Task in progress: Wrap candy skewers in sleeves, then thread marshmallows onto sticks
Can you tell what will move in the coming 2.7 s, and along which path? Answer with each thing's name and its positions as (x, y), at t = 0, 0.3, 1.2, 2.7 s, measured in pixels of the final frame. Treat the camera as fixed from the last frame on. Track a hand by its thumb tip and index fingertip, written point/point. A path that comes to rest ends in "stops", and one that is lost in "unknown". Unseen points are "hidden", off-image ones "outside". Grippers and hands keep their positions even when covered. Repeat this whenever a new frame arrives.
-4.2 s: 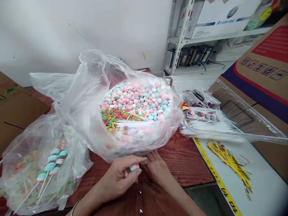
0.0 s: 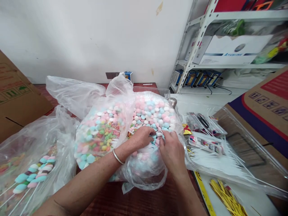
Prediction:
thin white stick: (162, 136) (164, 133) (152, 138) (143, 148)
left hand: (152, 138)/(157, 137) (149, 134)/(152, 134) (146, 137)/(145, 134) (136, 146)/(143, 134)
right hand: (163, 138)/(161, 133) (161, 132)/(161, 132) (153, 140)/(149, 136) (143, 145)/(142, 152)

